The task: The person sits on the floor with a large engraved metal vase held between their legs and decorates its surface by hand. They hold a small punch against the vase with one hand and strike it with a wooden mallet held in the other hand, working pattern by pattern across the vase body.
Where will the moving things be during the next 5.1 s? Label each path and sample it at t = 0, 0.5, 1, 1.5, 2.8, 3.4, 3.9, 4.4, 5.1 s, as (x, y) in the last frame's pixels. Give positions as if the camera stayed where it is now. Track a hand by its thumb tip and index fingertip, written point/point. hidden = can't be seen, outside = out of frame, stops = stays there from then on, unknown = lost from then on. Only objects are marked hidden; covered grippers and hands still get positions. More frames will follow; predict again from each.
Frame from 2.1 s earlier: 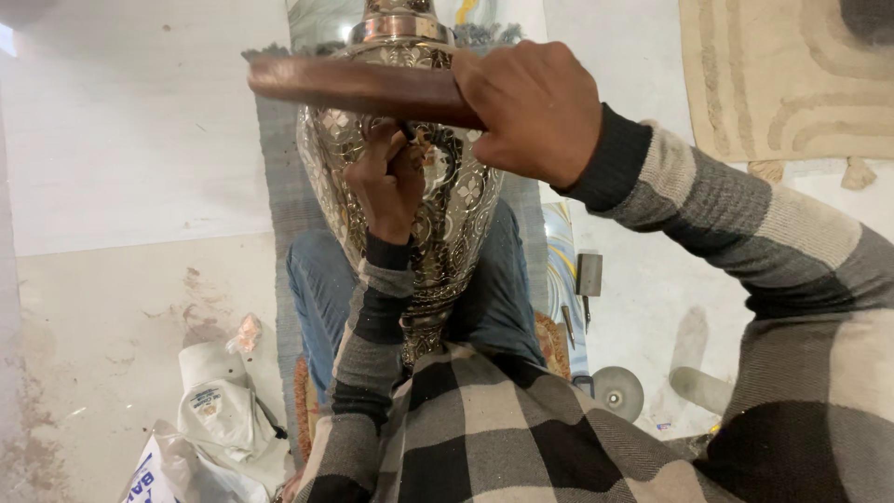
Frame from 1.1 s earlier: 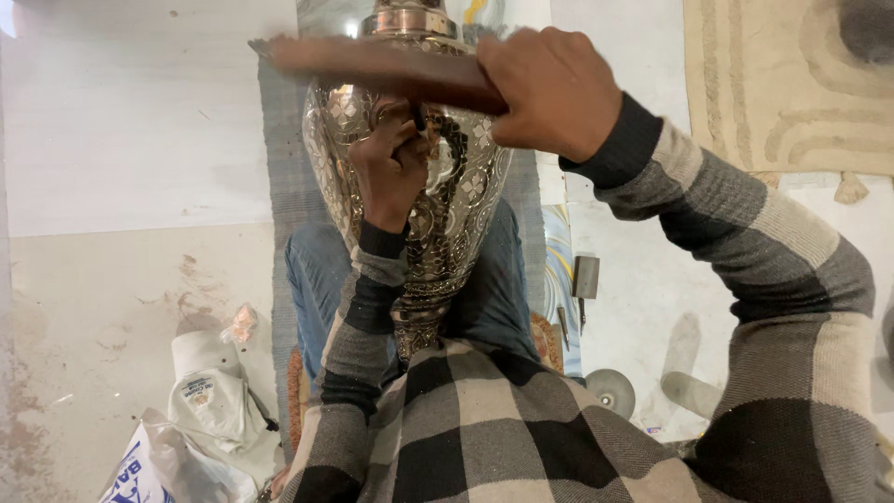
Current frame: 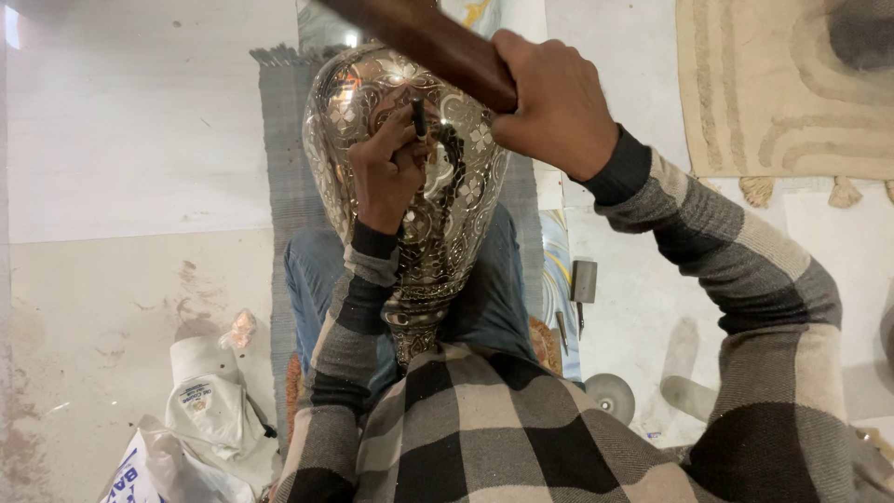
wooden mallet stick: (426, 39) (416, 50) (412, 77) (438, 59) (487, 52) (460, 67) (448, 80) (446, 88) (481, 87)
small dark metal punch: (419, 119) (420, 119) (422, 126) (426, 122) (434, 123) (437, 126) (440, 130) stops
left hand: (410, 124)/(418, 98) (404, 130)/(418, 100) (403, 131)/(425, 105) (408, 137)/(428, 104) (408, 142)/(433, 106) (417, 143)/(434, 113) (422, 139)/(442, 114) (424, 147)/(448, 120) (428, 142)/(452, 120)
right hand: (500, 116)/(503, 62) (509, 133)/(509, 84) (513, 141)/(514, 96) (518, 151)/(516, 108) (511, 142)/(521, 110) (516, 152)/(522, 122) (516, 154)/(526, 123) (515, 160)/(524, 129) (512, 170)/(525, 147)

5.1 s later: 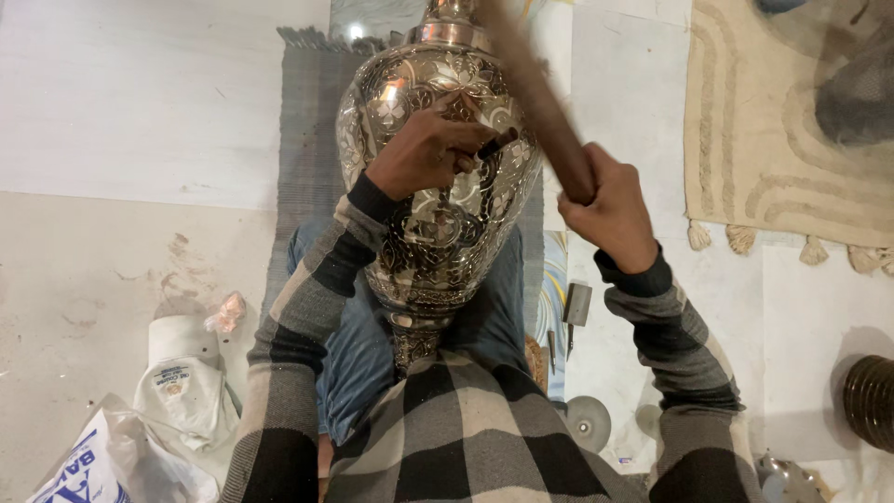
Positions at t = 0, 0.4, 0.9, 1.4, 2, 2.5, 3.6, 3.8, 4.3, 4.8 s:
wooden mallet stick: (541, 106) (521, 123) (535, 219) (520, 229) (540, 135) (560, 101) (548, 106) (567, 107) (534, 134) (617, 138)
small dark metal punch: (494, 144) (490, 152) (444, 131) (473, 148) (477, 143) (481, 146) (484, 151) (486, 151) (488, 157) (490, 161)
left hand: (475, 150)/(505, 133) (476, 158)/(500, 149) (450, 149)/(457, 109) (451, 153)/(474, 140) (451, 143)/(482, 130) (452, 151)/(486, 129) (456, 157)/(491, 138) (460, 157)/(495, 142) (461, 153)/(487, 155) (460, 160)/(489, 153)
right hand: (558, 190)/(572, 170) (550, 210)/(562, 187) (491, 287)/(504, 278) (497, 289)/(509, 277) (577, 209)/(595, 189) (566, 202)/(580, 186) (550, 197)/(563, 179) (552, 205)/(562, 189) (542, 221)/(554, 204) (538, 218)/(553, 207)

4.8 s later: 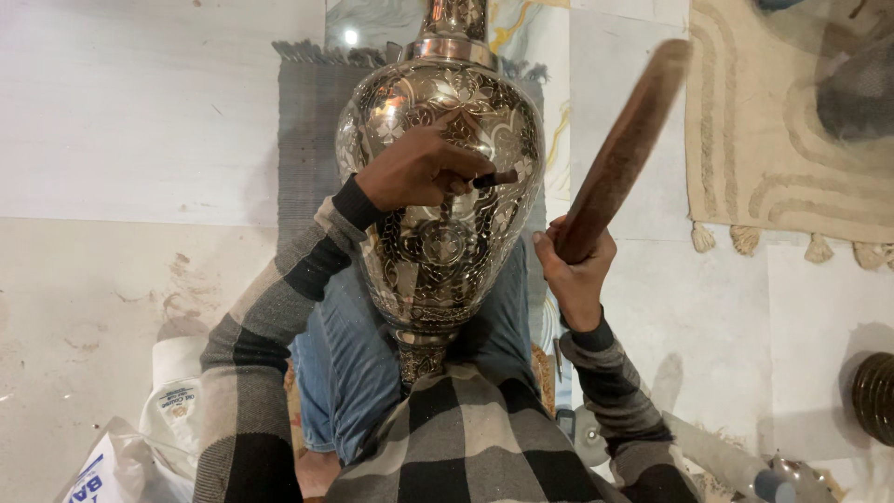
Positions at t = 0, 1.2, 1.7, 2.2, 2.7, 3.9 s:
wooden mallet stick: (623, 154) (576, 186) (540, 187) (585, 204) (605, 239) (578, 141)
small dark metal punch: (493, 179) (493, 191) (494, 197) (492, 201) (490, 204) (479, 167)
left hand: (462, 178)/(493, 171) (451, 183)/(493, 180) (454, 180)/(493, 185) (452, 183)/(490, 187) (454, 185)/(483, 194) (437, 168)/(470, 159)
right hand: (544, 235)/(559, 224) (524, 257)/(540, 252) (526, 261)/(540, 252) (523, 259)/(536, 261) (523, 261)/(537, 261) (540, 231)/(554, 219)

